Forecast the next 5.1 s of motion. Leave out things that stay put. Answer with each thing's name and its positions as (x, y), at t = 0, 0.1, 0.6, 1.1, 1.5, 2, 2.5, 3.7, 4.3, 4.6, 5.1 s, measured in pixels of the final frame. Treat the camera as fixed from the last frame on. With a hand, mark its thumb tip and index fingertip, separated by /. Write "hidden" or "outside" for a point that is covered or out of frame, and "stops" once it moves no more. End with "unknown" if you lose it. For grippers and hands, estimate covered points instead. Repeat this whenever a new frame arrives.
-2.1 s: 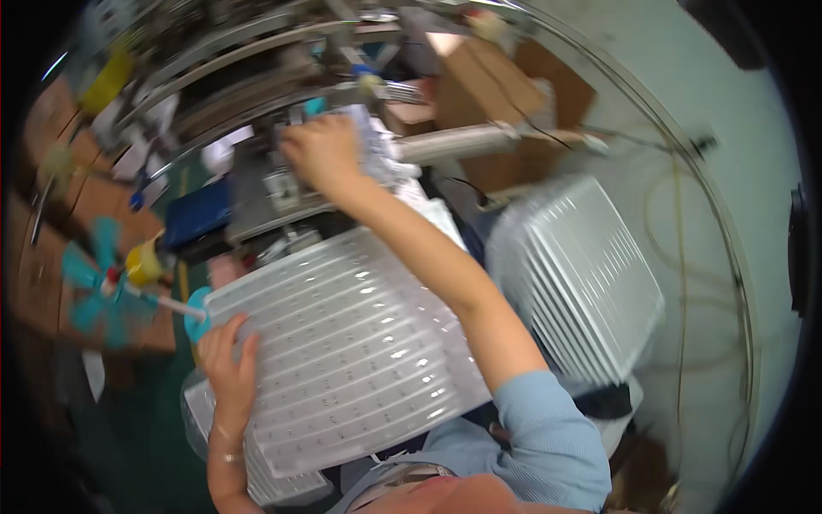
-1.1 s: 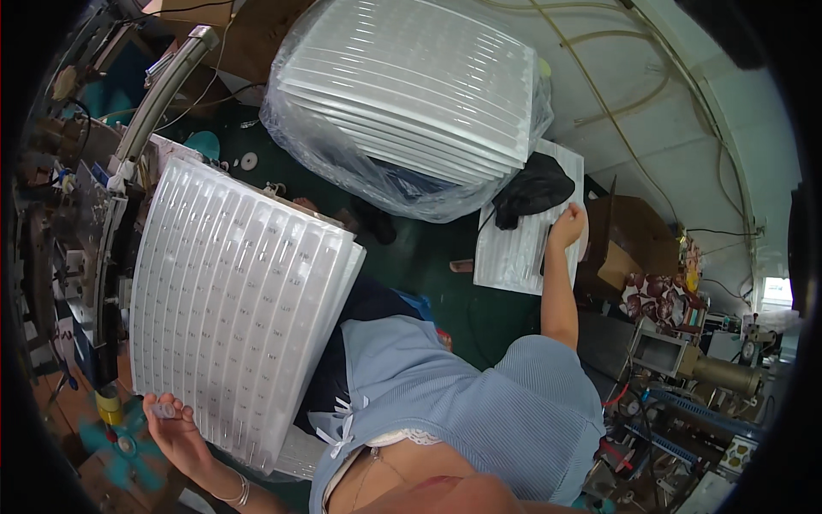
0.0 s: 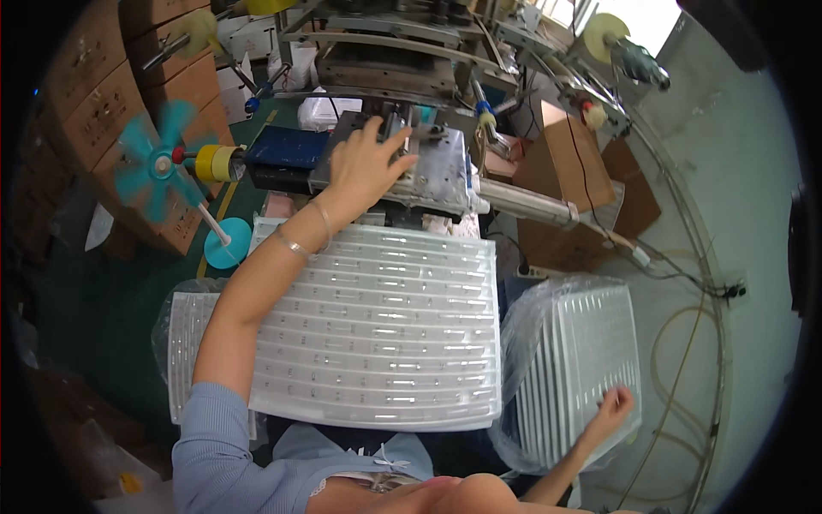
small translucent plastic cap: hidden (399, 130) (309, 210) hidden hidden hidden hidden hidden hidden hidden hidden
small translucent plastic cap: hidden hidden hidden hidden hidden (431, 320) (464, 242) hidden hidden hidden (388, 139)
small translucent plastic cap: hidden hidden hidden hidden hidden hidden hidden hidden (421, 281) (445, 233) (424, 152)
left hand: (408, 161)/(398, 137) (415, 159)/(404, 138) (307, 221)/(307, 194) (269, 409)/(269, 392) (290, 421)/(289, 408) (298, 422)/(300, 399) (385, 167)/(377, 139) (326, 426)/(334, 408) (293, 315)/(293, 299) (327, 237)/(330, 220) (383, 154)/(379, 131)
right hand: (608, 392)/(616, 387) (581, 323)/(590, 310) (394, 136)/(399, 128) (383, 253)/(384, 232) (349, 416)/(327, 411) (428, 329)/(432, 317) (466, 256)/(468, 230) (375, 418)/(349, 405) (422, 292)/(425, 283) (446, 253)/(447, 231) (419, 159)/(424, 142)

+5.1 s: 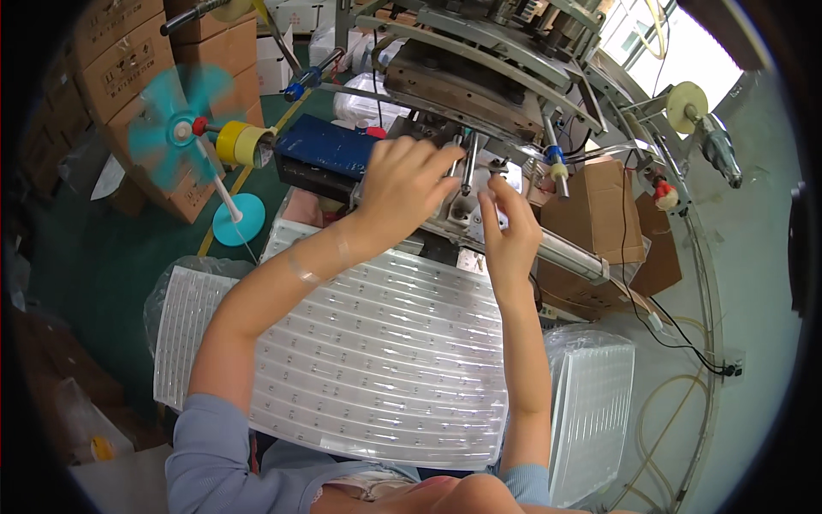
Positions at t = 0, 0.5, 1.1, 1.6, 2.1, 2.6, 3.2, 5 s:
small translucent plastic cap: (489, 193) (462, 139) hidden hidden (432, 173) (391, 262) hidden hidden
small translucent plastic cap: hidden hidden hidden (415, 427) (520, 285) (463, 155) hidden (395, 272)
left hand: (444, 184)/(444, 158) (220, 288)/(228, 290) (253, 284)/(249, 287) (248, 269)/(245, 265) (426, 200)/(424, 169) (390, 274)/(401, 246) (341, 461)/(354, 450) (395, 277)/(403, 256)
right hand: (480, 196)/(489, 179) (471, 180)/(491, 159) (409, 434)/(396, 420) (407, 425)/(407, 415) (516, 301)/(521, 278) (459, 167)/(465, 154) (409, 452)/(397, 441) (454, 177)/(460, 161)

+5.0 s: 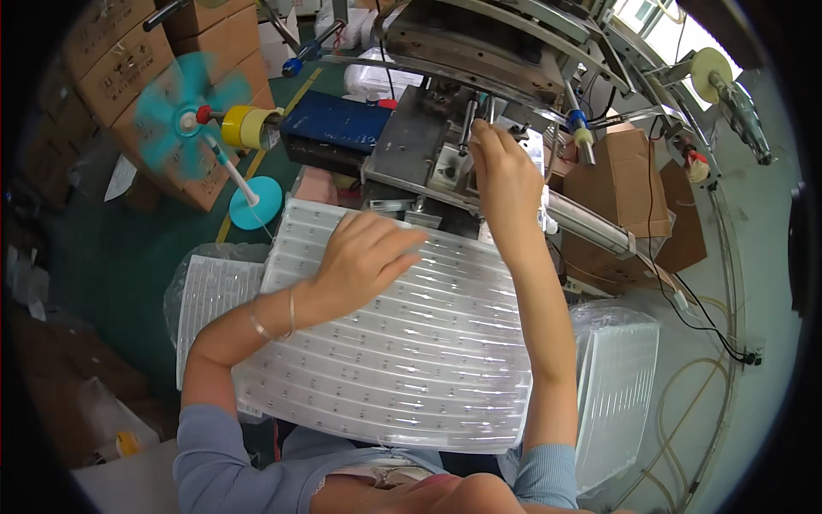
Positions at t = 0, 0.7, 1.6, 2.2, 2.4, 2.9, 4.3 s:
small translucent plastic cap: (414, 247) (353, 387) hidden hidden hidden hidden hidden
small translucent plastic cap: (484, 120) hidden hidden (454, 151) (337, 185) hidden hidden
small translucent plastic cap: hidden hidden (523, 337) (491, 149) (484, 121) hidden hidden
left hand: (414, 252)/(422, 230) (364, 405)/(356, 383) (385, 346)/(395, 323) (448, 166)/(452, 142) (338, 194)/(337, 174) (235, 289)/(242, 290) (463, 158)/(463, 129)
right hand: (473, 144)/(478, 127) (466, 415)/(457, 401) (515, 351)/(526, 339) (491, 156)/(498, 138) (478, 137)/(482, 127) (551, 281)/(559, 271) (546, 318)/(559, 305)

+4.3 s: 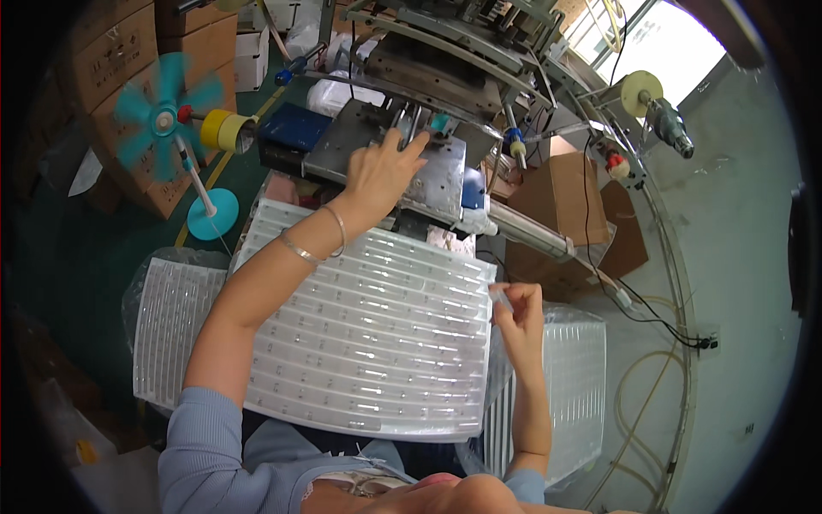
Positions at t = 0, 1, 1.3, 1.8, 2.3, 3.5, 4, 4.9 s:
small translucent plastic cap: (501, 299) (440, 129) hidden hidden hidden (395, 162) (273, 268) hidden
small translucent plastic cap: hidden hidden hidden (463, 424) (514, 399) (434, 137) hidden hidden
left hand: (417, 168)/(418, 144) (420, 247)/(417, 245) (441, 273)/(439, 258) (385, 433)/(402, 426) (417, 434)/(428, 425) (388, 178)/(395, 160) (261, 253)/(271, 247) (209, 294)/(209, 305)
right hand: (491, 305)/(501, 294) (464, 196)/(473, 179) (517, 363)/(519, 351) (467, 435)/(462, 427) (511, 408)/(517, 396) (428, 149)/(432, 143) (493, 302)/(498, 293) (478, 379)/(475, 376)

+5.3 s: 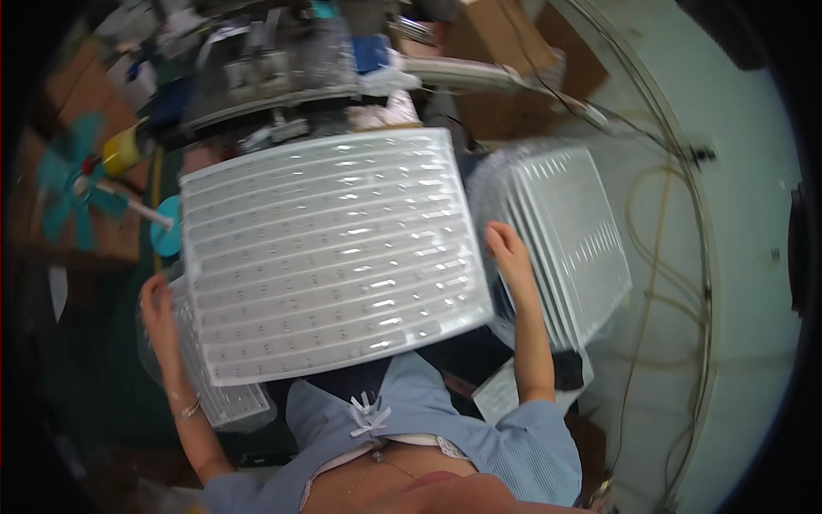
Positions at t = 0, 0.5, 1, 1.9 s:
small translucent plastic cap: hidden (224, 283) (230, 327) hidden
left hand: (163, 285)/(163, 275) (227, 292)/(220, 266) (244, 334)/(225, 313) (437, 333)/(445, 316)
right hand: (489, 231)/(485, 226) (359, 73)/(363, 69) (310, 37)/(334, 31) (478, 320)/(479, 308)

